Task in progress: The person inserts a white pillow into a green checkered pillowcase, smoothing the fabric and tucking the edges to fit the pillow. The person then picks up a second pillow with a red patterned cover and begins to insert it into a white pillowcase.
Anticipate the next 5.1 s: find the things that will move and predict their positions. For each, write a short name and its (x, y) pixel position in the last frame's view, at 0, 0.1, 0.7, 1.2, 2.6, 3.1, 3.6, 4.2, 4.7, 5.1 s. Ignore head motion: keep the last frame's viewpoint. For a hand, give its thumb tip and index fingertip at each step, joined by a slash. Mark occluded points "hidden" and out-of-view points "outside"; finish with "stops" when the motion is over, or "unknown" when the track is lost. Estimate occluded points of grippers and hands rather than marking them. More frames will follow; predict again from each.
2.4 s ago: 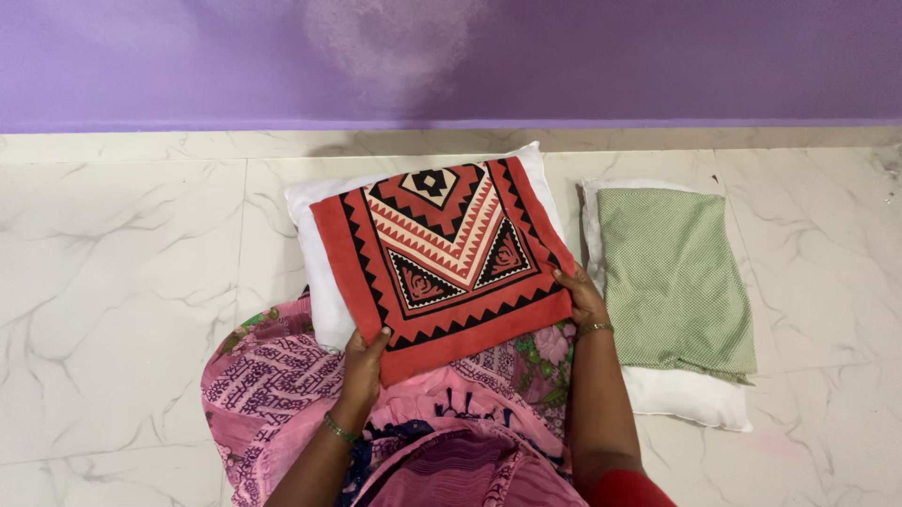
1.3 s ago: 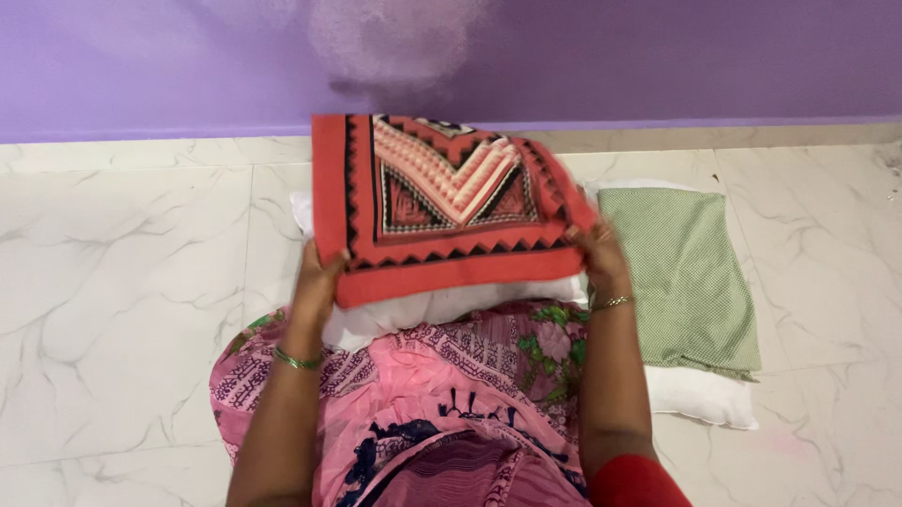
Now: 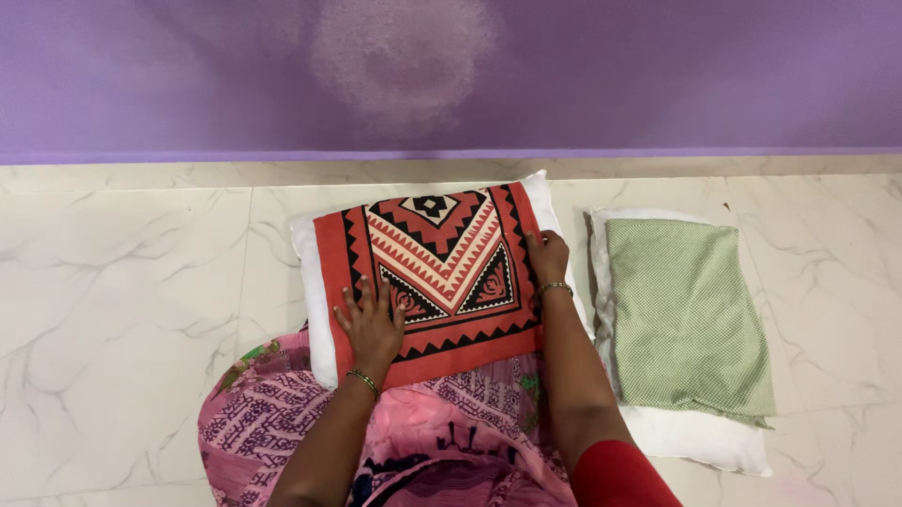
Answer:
red patterned pillow cover: (430, 282) (431, 281) (433, 279) (437, 286) (154, 383) (166, 364) (127, 334) (132, 321) stops
large white pillow: (430, 277) (430, 277) (430, 277) (428, 277) (142, 366) (164, 350) (129, 323) (107, 330) stops
green checkered pillowcase: (686, 317) (686, 317) (686, 317) (686, 317) (686, 317) (686, 317) (686, 317) (670, 292) (650, 281) (584, 248)
white pillow: (682, 338) (682, 338) (682, 338) (682, 338) (682, 338) (682, 338) (682, 338) (663, 315) (647, 306) (590, 275)
left hand: (401, 307)/(383, 281) (403, 306)/(384, 281) (404, 308)/(385, 281) (404, 309)/(385, 281) (182, 427)/(140, 443) (186, 384)/(128, 407) (198, 350)/(131, 381) (587, 305)/(586, 268) (609, 344)/(616, 316) (565, 327)/(562, 296)
right hand: (530, 234)/(539, 236) (528, 229)/(539, 232) (528, 232)/(547, 221) (527, 257)/(557, 246) (201, 278)/(204, 232) (267, 325)/(258, 301) (555, 294)/(572, 279) (678, 340)/(721, 354) (636, 339)/(681, 330) (591, 315)/(624, 289)

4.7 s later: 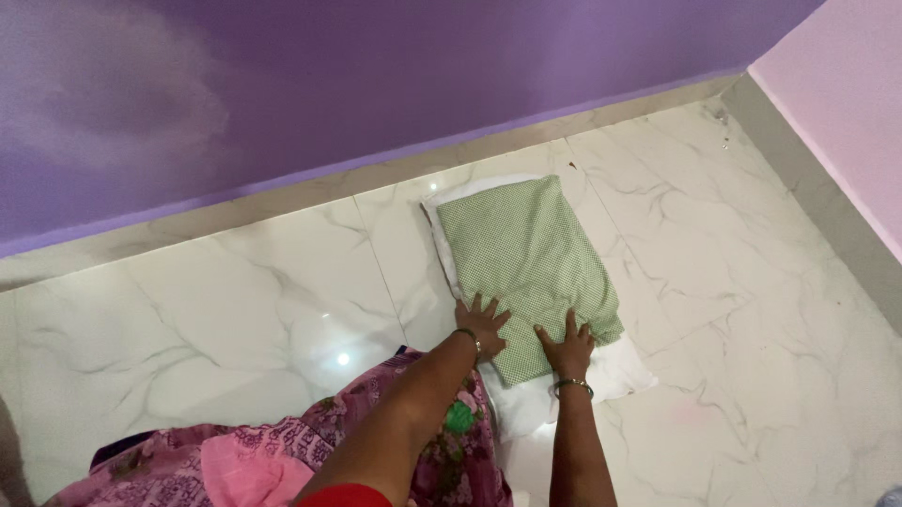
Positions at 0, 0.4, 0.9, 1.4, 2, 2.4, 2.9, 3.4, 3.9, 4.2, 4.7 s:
green checkered pillowcase: (527, 275) (454, 254) (387, 267) (282, 292) (287, 287) (283, 287) (283, 287) (283, 287) (283, 287) (271, 292) (290, 294)
white pillow: (531, 299) (469, 280) (406, 281) (300, 297) (299, 291) (297, 292) (297, 292) (297, 292) (297, 292) (286, 292) (307, 294)
left hand: (506, 344)/(509, 311) (460, 338)/(452, 303) (424, 352)/(408, 328) (340, 339)/(325, 305) (309, 343)/(312, 306) (276, 405)/(265, 380) (313, 475)/(313, 471) (359, 500)/(344, 497) (252, 362)/(237, 360) (187, 342)/(126, 347) (224, 355)/(174, 360)
right hand: (532, 329)/(573, 308) (484, 316)/(511, 280) (445, 329)/(458, 281) (368, 308)/(358, 261) (300, 374)/(298, 353) (280, 435)/(286, 424) (272, 426)/(281, 421) (300, 442)/(302, 431) (330, 365)/(326, 360) (379, 319)/(430, 295) (391, 314)/(418, 300)

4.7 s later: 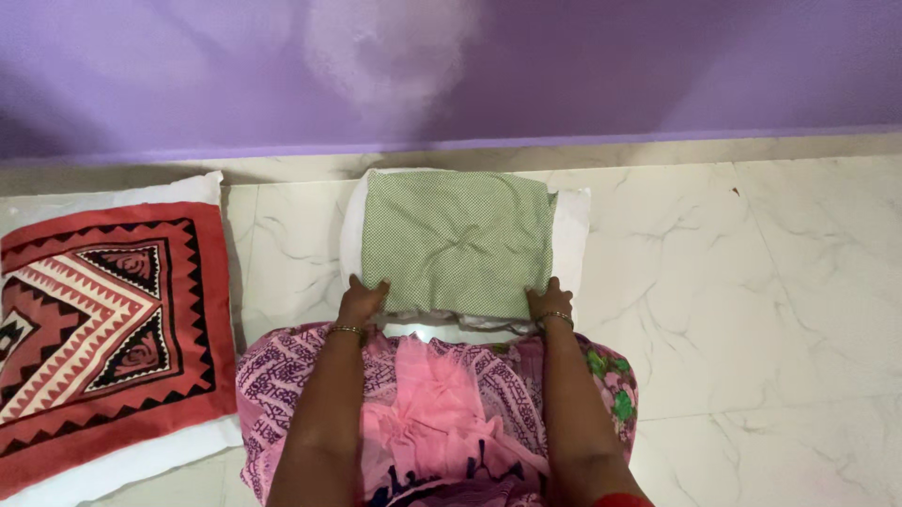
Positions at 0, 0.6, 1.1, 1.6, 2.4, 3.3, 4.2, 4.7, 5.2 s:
green checkered pillowcase: (457, 245) (473, 251) (470, 253) (472, 255) (472, 271) (455, 295) (415, 303) (418, 291) (410, 290)
left hand: (391, 281)/(348, 276) (383, 292)/(372, 286) (390, 290)/(377, 283) (387, 280)/(383, 276) (395, 315)/(390, 321) (415, 367)/(415, 316) (333, 402)/(354, 375) (348, 373)/(353, 360) (298, 341)/(302, 324)
right hand: (527, 288)/(551, 283) (573, 283)/(580, 287) (558, 287)/(572, 278) (569, 272)/(571, 270) (547, 312)/(548, 309) (498, 395)/(482, 387) (492, 327)/(504, 288) (467, 346)/(473, 323) (483, 325)/(483, 322)

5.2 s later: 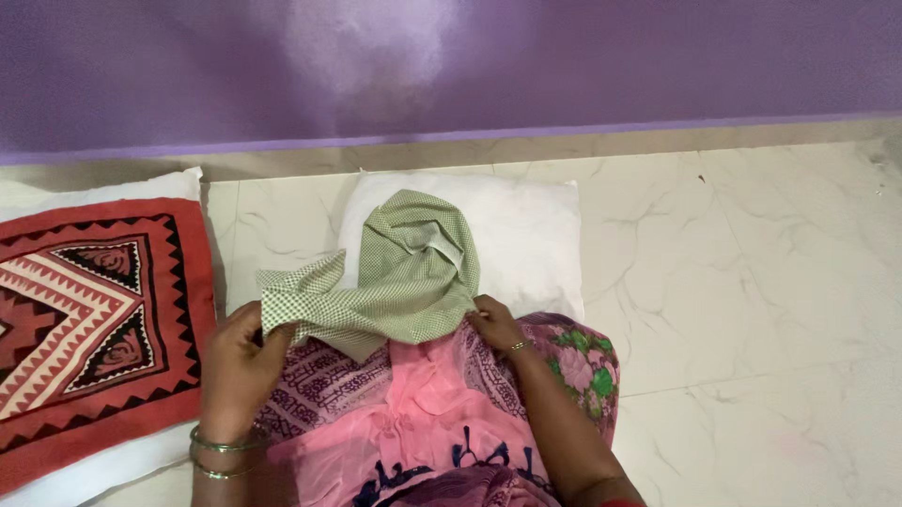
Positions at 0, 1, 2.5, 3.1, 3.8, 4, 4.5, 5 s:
green checkered pillowcase: (397, 275) (441, 191) (429, 243) (425, 248) (424, 247) (426, 249) (432, 297) (443, 287)
white pillow: (462, 253) (462, 253) (462, 253) (458, 255) (463, 255) (481, 257) (552, 365) (541, 371)
left hand: (289, 324)/(293, 308) (306, 187)/(265, 160) (358, 276)/(363, 277) (367, 285)/(372, 282) (378, 291)/(383, 291) (355, 278)/(363, 279) (297, 264)/(313, 253) (351, 270)/(357, 270)
right hand: (470, 312)/(470, 310) (498, 324)/(486, 319) (501, 303)/(502, 288) (538, 275)/(583, 275) (559, 261)/(578, 262) (584, 264)/(600, 256) (558, 450)/(546, 412) (535, 314)/(554, 287)

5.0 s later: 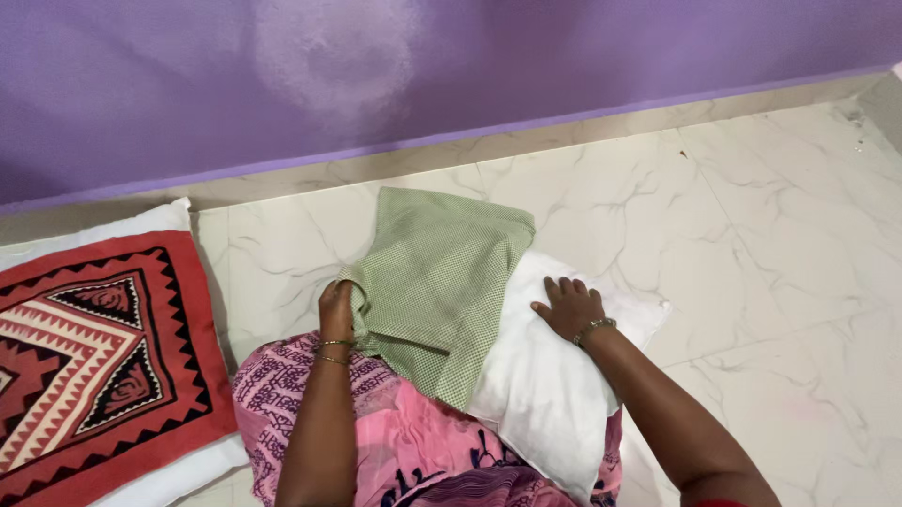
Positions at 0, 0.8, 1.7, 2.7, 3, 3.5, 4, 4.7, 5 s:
green checkered pillowcase: (440, 289) (396, 241) (397, 230) (397, 244) (398, 253) (383, 255) (379, 258) (356, 254) (363, 176)
white pillow: (543, 359) (509, 372) (509, 372) (509, 372) (509, 372) (525, 369) (525, 370) (544, 365) (544, 365)
left hand: (347, 281)/(354, 281) (311, 177)/(310, 178) (347, 270)/(342, 264) (326, 267)/(336, 269) (305, 262)/(318, 257) (249, 269)/(269, 258) (282, 259)/(298, 259) (251, 257)/(273, 247) (259, 269)/(286, 261)
right hand: (532, 305)/(548, 277) (489, 210)/(494, 199) (485, 227)/(488, 219) (475, 251)/(508, 253) (475, 258)/(506, 259) (533, 276)/(557, 276) (528, 275)/(560, 274) (431, 208)/(436, 212) (450, 125)/(445, 105)

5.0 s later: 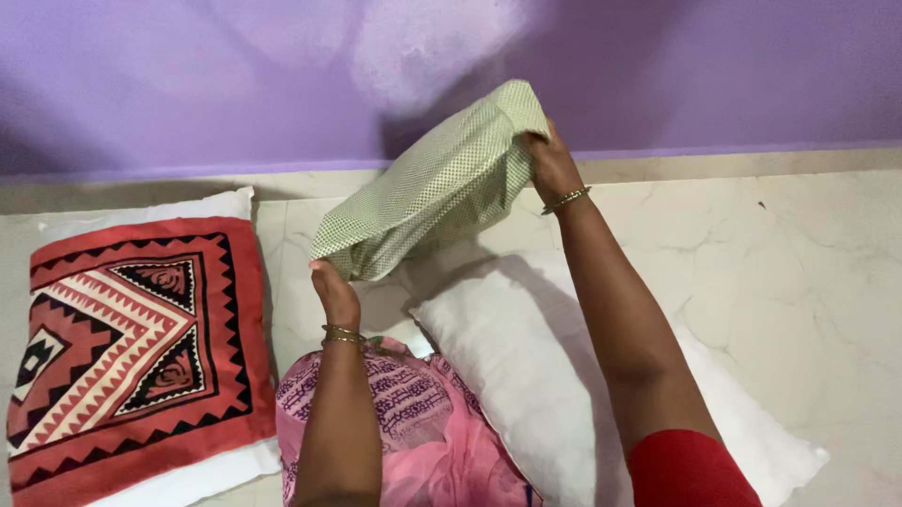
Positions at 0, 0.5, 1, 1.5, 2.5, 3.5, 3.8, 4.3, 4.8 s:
green checkered pillowcase: (430, 183) (414, 241) (417, 240) (414, 240) (416, 244) (422, 236) (423, 231) stops
white pillow: (599, 394) (592, 392) (592, 391) (579, 376) (579, 381) (590, 386) (584, 383) stops
left hand: (316, 265)/(340, 259) (354, 260)/(360, 265) (342, 263)/(346, 277) (348, 274)/(341, 283) (417, 287)/(418, 281) (450, 255)/(448, 258) (435, 242)/(436, 246) (382, 215)/(388, 223) (418, 233)/(407, 206)
right hand: (525, 140)/(521, 120) (529, 242)/(556, 233) (519, 270)/(551, 267) (534, 277)/(560, 251) (512, 295)/(529, 278) (503, 300)/(519, 275) (504, 298)/(517, 276) (507, 300)/(526, 273) (512, 297)/(529, 276)

